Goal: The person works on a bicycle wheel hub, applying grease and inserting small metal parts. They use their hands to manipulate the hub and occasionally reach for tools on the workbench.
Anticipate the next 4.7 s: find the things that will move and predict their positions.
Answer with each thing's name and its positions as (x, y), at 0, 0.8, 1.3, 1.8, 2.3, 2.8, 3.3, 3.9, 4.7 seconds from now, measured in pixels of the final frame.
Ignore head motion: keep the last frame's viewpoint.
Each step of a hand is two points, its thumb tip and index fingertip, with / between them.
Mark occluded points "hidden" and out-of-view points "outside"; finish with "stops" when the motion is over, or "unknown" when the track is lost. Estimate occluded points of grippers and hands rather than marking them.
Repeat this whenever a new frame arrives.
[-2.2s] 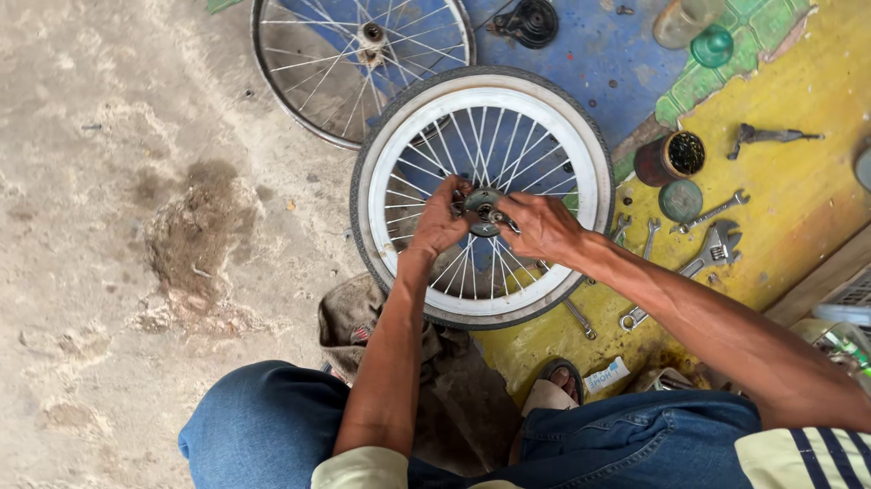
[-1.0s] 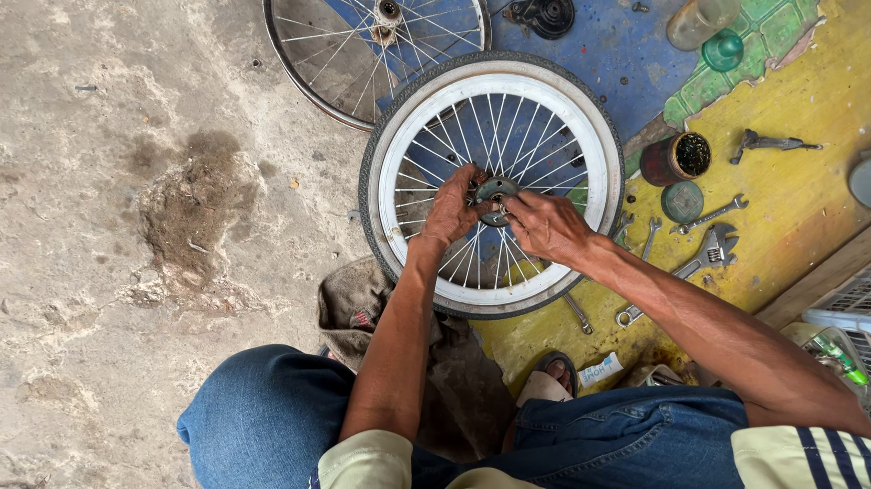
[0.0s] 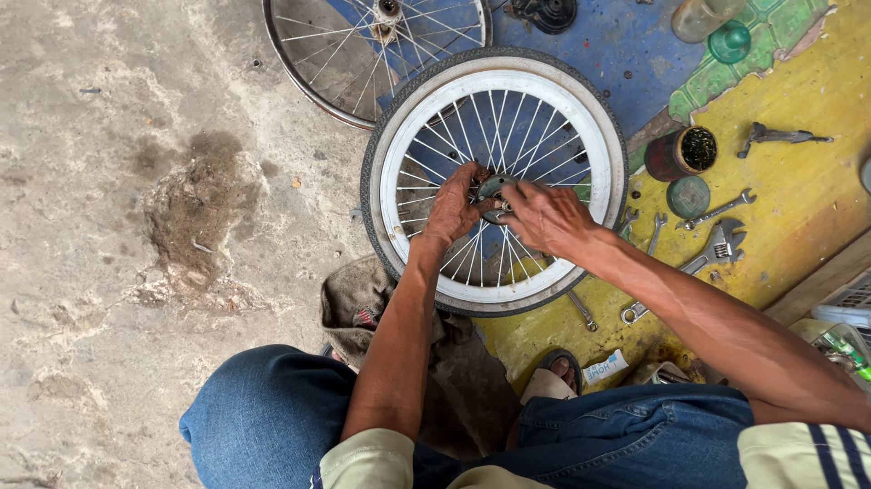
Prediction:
right hand: (507, 218)/(522, 201) (510, 212)/(509, 198) (504, 215)/(530, 208) (509, 218)/(522, 195) (509, 217)/(523, 195) (510, 216)/(522, 193) (527, 212)/(529, 199) (511, 215)/(536, 222) (522, 217)/(527, 199)

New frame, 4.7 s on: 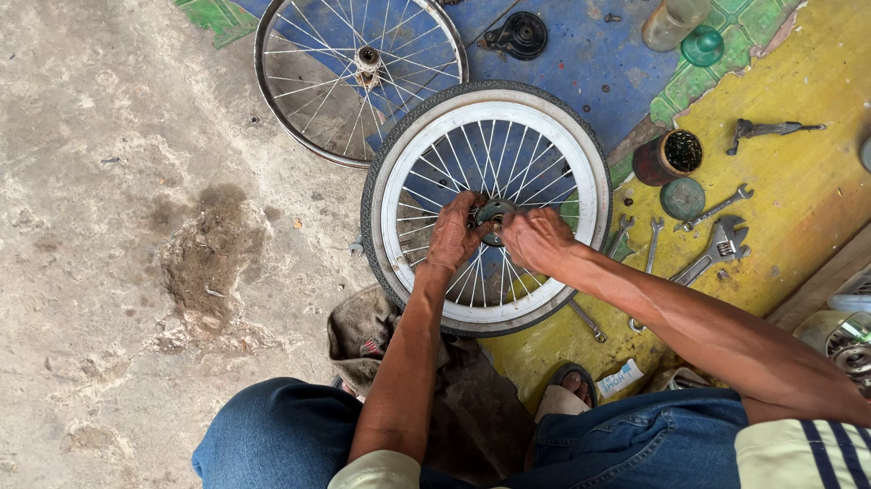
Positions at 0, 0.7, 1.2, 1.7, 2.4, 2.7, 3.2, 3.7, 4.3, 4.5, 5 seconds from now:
right hand: (513, 236)/(516, 219) (505, 232)/(525, 231) (506, 230)/(529, 245) (505, 232)/(524, 236) (512, 232)/(525, 236) (511, 230)/(521, 232) (506, 234)/(515, 213) (507, 229)/(531, 247) (503, 233)/(519, 228) (505, 237)/(513, 210) (506, 234)/(531, 243)

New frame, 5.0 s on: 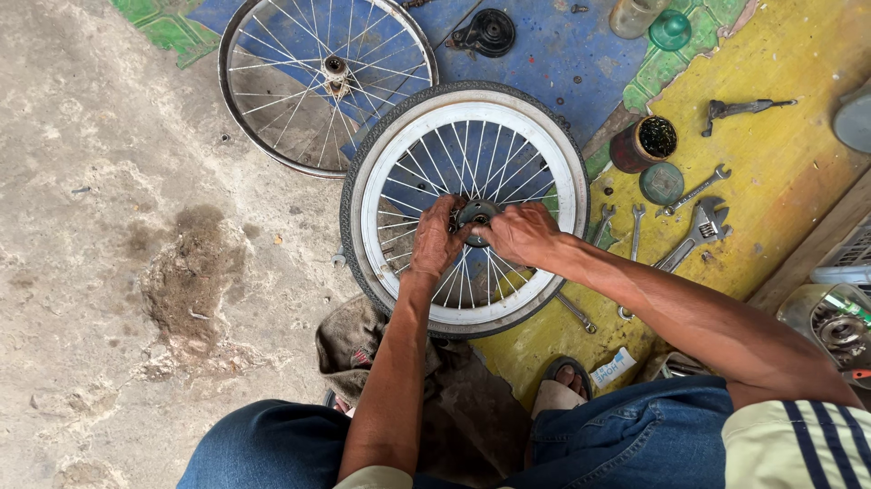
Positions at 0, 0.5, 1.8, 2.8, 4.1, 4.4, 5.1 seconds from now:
white-rimmed bicycle wheel with tire: (465, 209) (465, 209) (475, 207) (475, 207) (493, 193) stops
dirty gray-brown rag: (359, 350) (359, 350) (388, 363) (461, 258) (511, 247) (489, 263) (469, 375)
small metal axle nut: hidden hidden (490, 224) hidden hidden hidden (520, 203)
left hand: (476, 230)/(464, 205) (476, 228)/(466, 206) (428, 217)/(420, 194) (450, 223)/(444, 231) (510, 209)/(515, 192) (506, 222)/(512, 219) (419, 210)/(397, 208)
right hand: (484, 235)/(511, 242) (500, 227)/(498, 221) (401, 366)/(394, 359) (476, 229)/(468, 233) (532, 203)/(528, 189) (530, 222)/(529, 215) (538, 212)/(525, 188)

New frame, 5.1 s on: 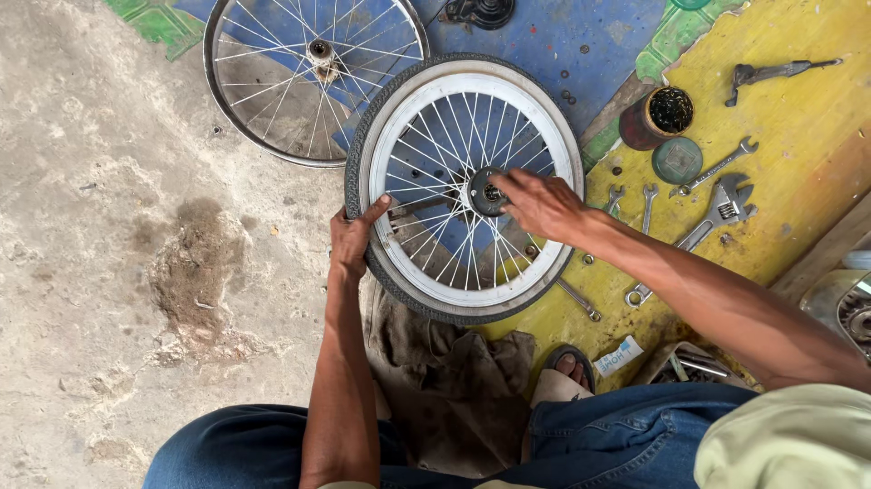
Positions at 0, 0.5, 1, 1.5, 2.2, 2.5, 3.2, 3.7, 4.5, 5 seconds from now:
white-rimmed bicycle wheel with tire: (465, 189) (449, 192) (442, 229) (433, 233) (425, 193) (429, 193) (441, 195) stops
small metal axle nut: (493, 193) (499, 186) (468, 181) (499, 186) (507, 184) (510, 181) (520, 184) stops
left hand: (387, 203)/(371, 200) (366, 193)/(363, 186) (399, 201)/(417, 203) (421, 196)/(440, 198) (371, 175)/(416, 157) (389, 181)/(417, 164) (407, 179)/(429, 177) (409, 187)/(440, 162) (412, 188)/(439, 159) (416, 193)/(439, 162)
right hand: (513, 203)/(500, 177) (505, 188)/(507, 181) (466, 191)/(466, 176) (492, 202)/(492, 193) (493, 192)/(489, 185) (504, 197)/(505, 166) (524, 176)/(531, 188) (517, 176)/(523, 185) (532, 195)/(527, 167) (540, 134)/(536, 137)

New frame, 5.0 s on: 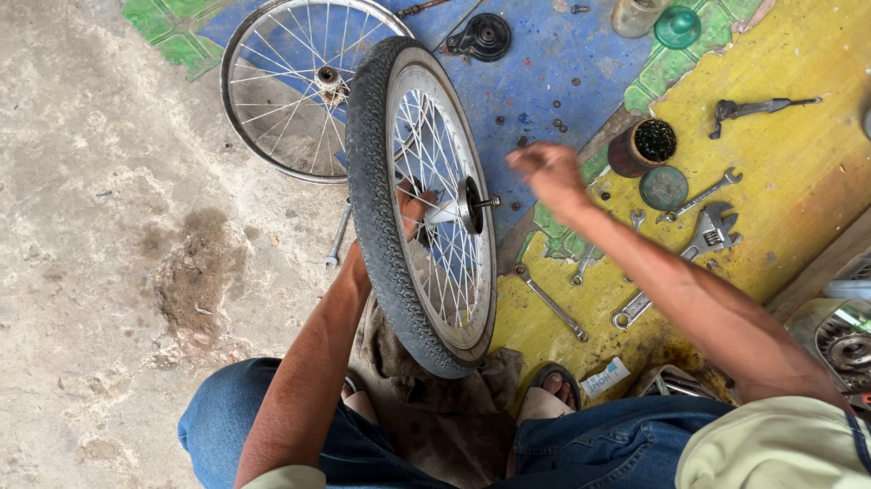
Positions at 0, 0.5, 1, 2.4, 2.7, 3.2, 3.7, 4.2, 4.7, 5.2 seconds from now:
dirty gray-brown rag: (429, 384) (429, 384) (411, 366) (532, 287) (529, 279) stops
left hand: (395, 208)/(421, 181) (395, 210)/(419, 181) (395, 209)/(417, 178) (393, 198)/(406, 189) (391, 198)/(407, 186) (385, 193)/(404, 182) (385, 198)/(406, 187) (382, 205)/(392, 193) (397, 187)/(400, 188) (428, 198)/(428, 186)
right hand: (517, 158)/(514, 161) (495, 343)/(483, 352) (492, 335)/(480, 326) (487, 229)/(474, 208) (490, 227)/(476, 215) (496, 213)/(492, 187) (493, 185)/(506, 218) (494, 186)/(499, 209) (489, 194)/(497, 204) (493, 187)/(500, 208)

